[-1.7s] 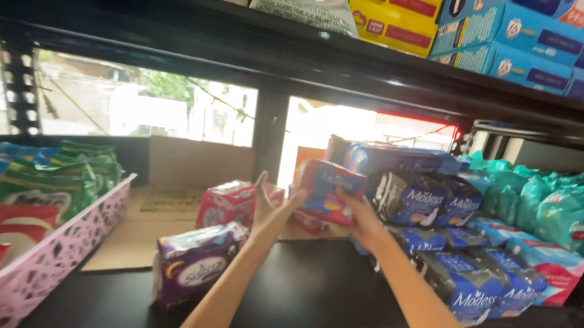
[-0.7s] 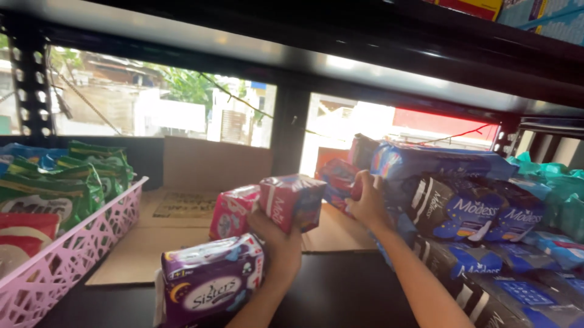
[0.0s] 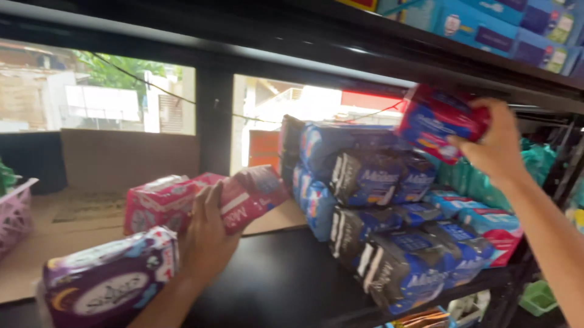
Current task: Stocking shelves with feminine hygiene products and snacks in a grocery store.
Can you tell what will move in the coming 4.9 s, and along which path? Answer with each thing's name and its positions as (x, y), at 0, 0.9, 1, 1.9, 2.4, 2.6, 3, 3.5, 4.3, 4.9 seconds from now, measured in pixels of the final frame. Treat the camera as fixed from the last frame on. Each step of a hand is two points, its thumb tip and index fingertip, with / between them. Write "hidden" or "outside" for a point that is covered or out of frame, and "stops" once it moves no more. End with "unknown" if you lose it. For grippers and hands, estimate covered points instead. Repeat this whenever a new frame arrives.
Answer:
red and blue Modess pack: (248, 199) (258, 215) (259, 214) (403, 152) (421, 132) (416, 131) (408, 132) (415, 136) stops
red and blue Modess pack: (440, 124) (445, 166) (441, 164) (430, 169) (425, 171) stops
purple Sisters pack: (109, 282) (109, 282) (109, 282) (109, 282) (109, 282) (109, 282) (109, 282) (109, 282) (112, 282) (257, 196)
pink Sisters pack: (160, 206) (160, 206) (160, 206) (160, 206) (160, 206) (160, 206) (160, 206) (160, 206) (160, 206) (146, 201)
left hand: (247, 221)/(212, 181) (305, 233)/(257, 217) (309, 232)/(261, 215) (478, 180)/(432, 134) (342, 263)/(326, 232) (331, 271)/(315, 232) (328, 272)/(312, 237) (340, 271)/(332, 251) outside/(31, 259) (145, 216)/(117, 185)
right hand: (446, 140)/(469, 107) (472, 165)/(463, 149) (471, 164)/(463, 147) (479, 170)/(469, 118) (457, 134)/(464, 109) (453, 140)/(454, 113) (450, 136)/(456, 108) (414, 136)/(421, 117) (134, 292)/(138, 220) (260, 198)/(261, 178)

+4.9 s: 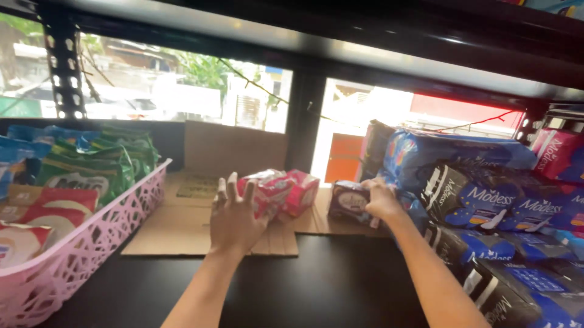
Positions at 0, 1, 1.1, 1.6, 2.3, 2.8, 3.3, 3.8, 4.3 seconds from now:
purple Sisters pack: (354, 201) (332, 185) (331, 183) (335, 181) (314, 188) stops
pink Sisters pack: (264, 193) (210, 204) (209, 203) (211, 200) (205, 209) stops
left hand: (272, 208)/(254, 178) (244, 204)/(247, 179) (241, 205)/(247, 178) (240, 209)/(247, 178) (271, 217)/(262, 216) outside outside outside outside
right hand: (360, 205)/(363, 184) (342, 187)/(335, 171) (338, 187)/(331, 167) (330, 195)/(317, 177) (316, 239)/(318, 199) outside outside outside outside

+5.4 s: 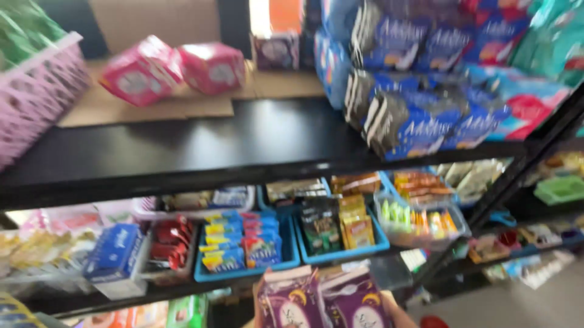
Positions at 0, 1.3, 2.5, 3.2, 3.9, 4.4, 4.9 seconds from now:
purple Sisters pack: (292, 302) (202, 59) outside outside outside stops
purple Sisters pack: (356, 302) (283, 41) (295, 50) stops
left hand: outside/(274, 285) (208, 81)/(186, 49) (201, 85)/(195, 60) (201, 90)/(197, 66) (228, 86)/(204, 88) (298, 327)/(296, 320) outside
right hand: outside/(370, 290) (277, 47)/(267, 16) outside (258, 2)/outside (265, 66)/(257, 33) (311, 326)/(304, 314) outside/(289, 325)

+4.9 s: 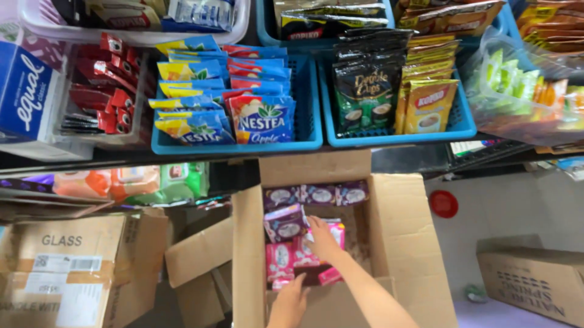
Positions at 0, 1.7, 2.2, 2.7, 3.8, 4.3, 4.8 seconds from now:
purple Sisters pack: (285, 223) hidden hidden hidden outside outside outside
purple Sisters pack: (282, 196) (291, 200) (323, 200) (413, 240) hidden hidden hidden
right hand: (305, 241)/(307, 218) (297, 206)/(295, 192) (335, 211)/(341, 191) (399, 253)/(425, 171) unknown

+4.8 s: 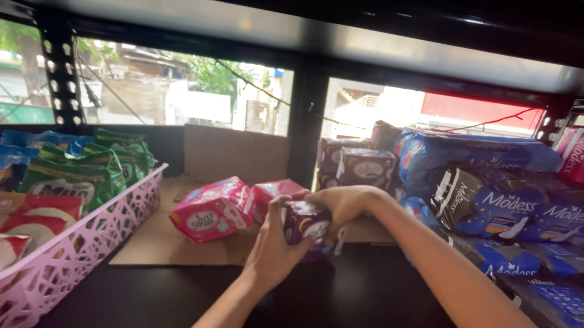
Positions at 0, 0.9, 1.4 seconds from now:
purple Sisters pack: (312, 230) (357, 138) (366, 139)
left hand: (314, 234)/(287, 196) (291, 231)/(286, 200) (302, 232)/(299, 209)
right hand: (334, 242)/(307, 206) (374, 135)/(364, 109) (366, 142)/(373, 105)

